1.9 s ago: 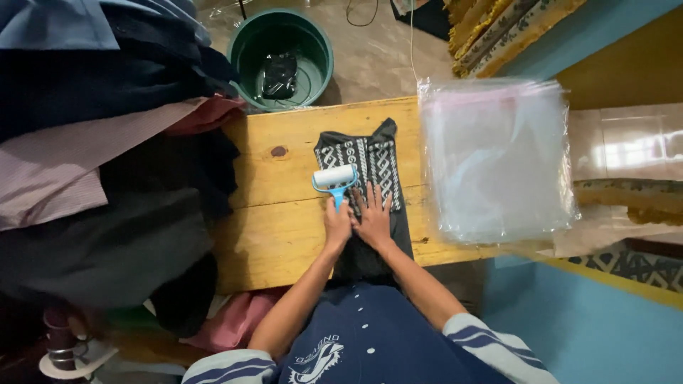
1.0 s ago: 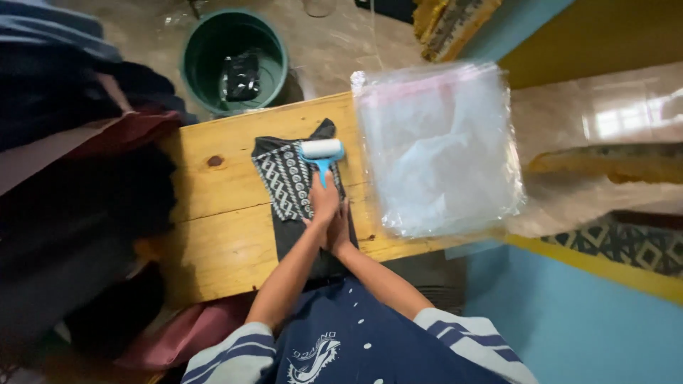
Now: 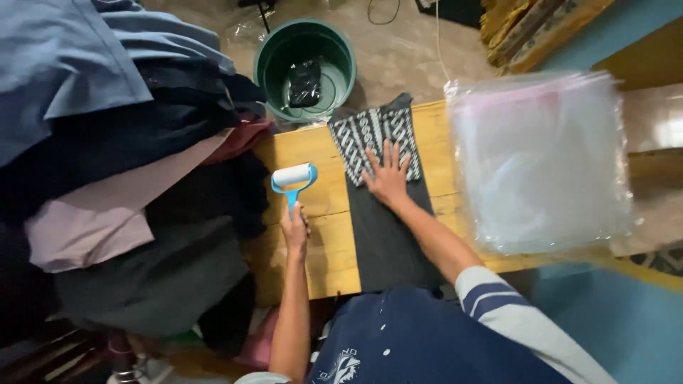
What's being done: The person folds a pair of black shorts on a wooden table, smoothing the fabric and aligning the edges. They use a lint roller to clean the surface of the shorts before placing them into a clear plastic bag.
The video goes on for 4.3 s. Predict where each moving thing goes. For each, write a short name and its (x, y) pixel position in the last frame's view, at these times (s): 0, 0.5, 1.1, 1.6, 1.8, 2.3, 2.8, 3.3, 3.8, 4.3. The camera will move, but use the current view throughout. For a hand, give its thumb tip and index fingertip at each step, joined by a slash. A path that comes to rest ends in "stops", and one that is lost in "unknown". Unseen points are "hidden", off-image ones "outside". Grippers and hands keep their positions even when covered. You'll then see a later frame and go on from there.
black garment with white pattern: (382, 197) (387, 202) (394, 209) (390, 210) (388, 206) (394, 209) (385, 200) (391, 199) stops
blue lint roller: (293, 182) (361, 187) (365, 223) (402, 194) (417, 211) (374, 196) (342, 188) (316, 190) (359, 205) (367, 263)
left hand: (297, 204)/(303, 209) (356, 206)/(366, 209) (368, 244)/(370, 247) (408, 214)/(408, 215) (425, 229)/(422, 231) (383, 218)/(380, 220) (352, 208)/(349, 209) (326, 213)/(326, 215) (360, 228)/(366, 230) (372, 282)/(376, 286)
right hand: (362, 171)/(366, 148) (384, 211)/(394, 187) (416, 271)/(428, 246) (433, 286)/(437, 265) (437, 287)/(437, 265) (410, 275)/(413, 250) (368, 200)/(373, 174) (360, 149)/(365, 124) (402, 243)/(411, 220) (406, 286)/(410, 262)

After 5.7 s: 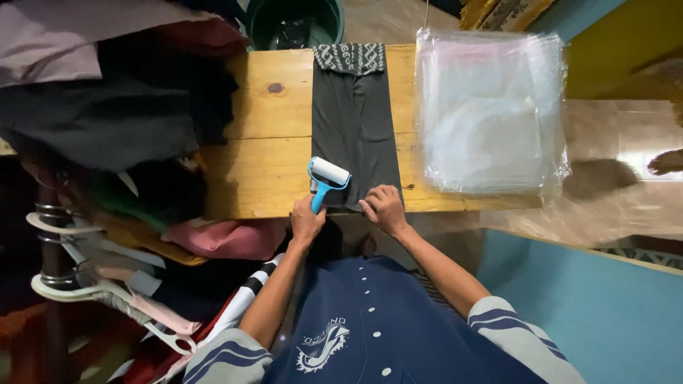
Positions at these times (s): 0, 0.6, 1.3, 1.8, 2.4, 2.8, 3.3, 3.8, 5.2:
black garment with white pattern: (353, 126) (352, 126) (352, 123) (355, 124) (354, 130) (361, 148) (359, 120) (354, 117) (348, 126)
blue lint roller: (327, 179) (361, 95) (448, 106) (495, 101) stops
left hand: (323, 208)/(316, 203) (371, 111)/(369, 117) (463, 129)/(452, 126) (376, 170)/(365, 153) (329, 192)/(322, 191) (339, 229)/(322, 199) (324, 138)/(325, 143) (335, 142)/(329, 140) (309, 80)/(308, 83)
right hand: (360, 201)/(367, 202) (361, 205)/(362, 182) (370, 208)/(381, 185) (386, 196)/(396, 177) (386, 193)/(396, 196) (406, 227)/(415, 215) (406, 137)/(400, 143) (384, 130)/(389, 131) (375, 72)/(382, 83)

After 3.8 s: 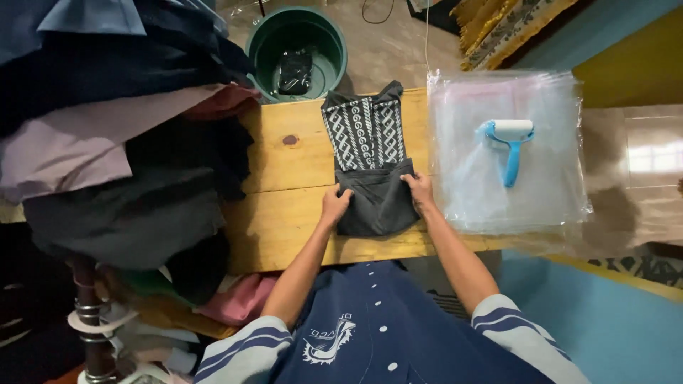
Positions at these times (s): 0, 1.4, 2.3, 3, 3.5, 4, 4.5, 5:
left hand: (353, 190)/(346, 185) (323, 128)/(321, 129) (318, 135)/(297, 116) (331, 207)/(325, 206) (331, 211)/(324, 211) (329, 215)/(324, 215) (325, 217)/(318, 214) (350, 206)/(347, 203)
right hand: (401, 174)/(406, 174) (389, 119)/(395, 126) (398, 119)/(417, 110) (397, 211)/(402, 195) (398, 211)/(407, 212) (400, 213)/(406, 215) (478, 181)/(489, 171) (500, 172)/(511, 171)

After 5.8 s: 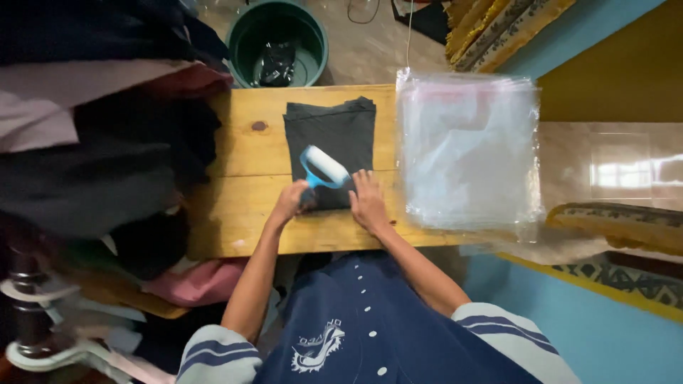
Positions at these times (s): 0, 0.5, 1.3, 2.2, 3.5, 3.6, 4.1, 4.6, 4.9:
black garment with white pattern: (331, 153) (326, 155) (326, 154) (326, 151) (319, 142) (304, 139) (310, 96) (317, 30) (327, 116)
blue lint roller: (320, 174) (287, 182) (330, 108) (317, 188) (240, 172) stops
left hand: (306, 181)/(311, 186) (275, 189)/(279, 202) (330, 123)/(332, 130) (305, 196)/(301, 201) (307, 206)/(275, 176) (303, 188)/(277, 166) (245, 69)/(253, 54) (255, 44)/(267, 27) (289, 152)/(299, 142)
right hand: (351, 192)/(354, 173) (343, 188)/(356, 168) (338, 190)/(355, 167) (344, 186)/(355, 166) (288, 163)/(282, 159) (306, 142)/(286, 127) (357, 51)/(358, 45) (379, 47)/(375, 38) (364, 141)/(366, 145)

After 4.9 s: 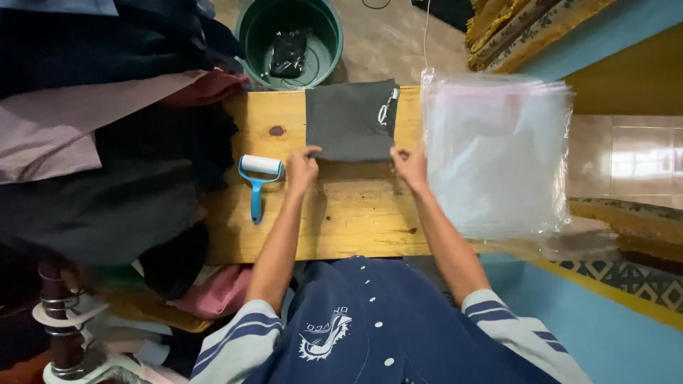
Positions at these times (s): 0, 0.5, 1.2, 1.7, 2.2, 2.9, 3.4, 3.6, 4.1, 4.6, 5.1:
black garment with white pattern: (350, 122) (347, 142) (346, 152) (334, 151) (344, 149) stops
blue lint roller: (259, 178) (259, 178) (265, 174) (370, 119) (339, 177) (352, 176) (325, 181) (368, 157) (270, 157) (259, 175) (259, 175)
clear plastic bag: hidden hidden hidden hidden hidden hidden hidden hidden (498, 156) (495, 158) (424, 167)
left hand: (311, 160)/(321, 150) (312, 198)/(320, 190) (273, 196)/(262, 189) (376, 141)/(361, 130) (345, 198)/(337, 193) (339, 193)/(337, 185) (311, 189)/(308, 182) (360, 175)/(354, 170) (283, 175)/(274, 174) (316, 174)/(300, 163) (396, 165)/(372, 142)
right hand: (389, 150)/(390, 153) (386, 192)/(391, 194) (386, 206)/(387, 210) (379, 209)/(382, 210) (386, 205)/(387, 209) (386, 204)/(389, 207) (386, 207)/(389, 210) (386, 205)/(388, 209) (478, 189)/(497, 177) (491, 184)/(492, 183) (420, 198)/(421, 195)

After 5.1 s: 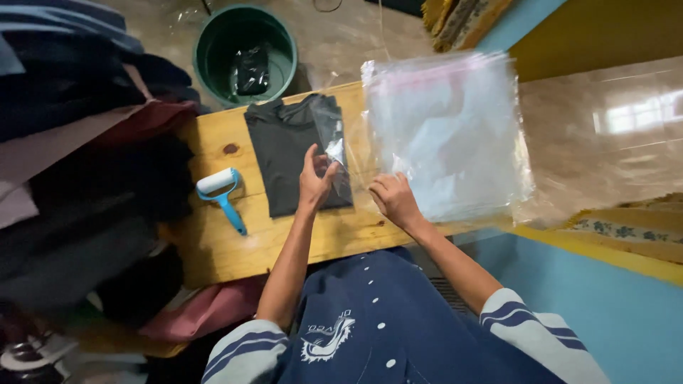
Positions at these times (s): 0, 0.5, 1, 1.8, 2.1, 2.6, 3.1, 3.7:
clear plastic bag: (368, 160) (309, 167) (307, 160) (299, 157) (298, 156) (309, 154) (432, 140) (445, 137)
left hand: (338, 163)/(315, 144) (296, 174)/(269, 164) (268, 155)/(260, 149) (258, 146)/(262, 150) (256, 145)/(259, 148) (275, 168)/(273, 165) (393, 168)/(389, 164) (310, 181)/(302, 162)
right hand: (370, 190)/(371, 188) (300, 218)/(302, 204) (317, 194)/(317, 176) (340, 165)/(343, 166) (341, 157)/(345, 159) (353, 164)/(354, 164) (473, 154)/(472, 145) (486, 154)/(492, 142)

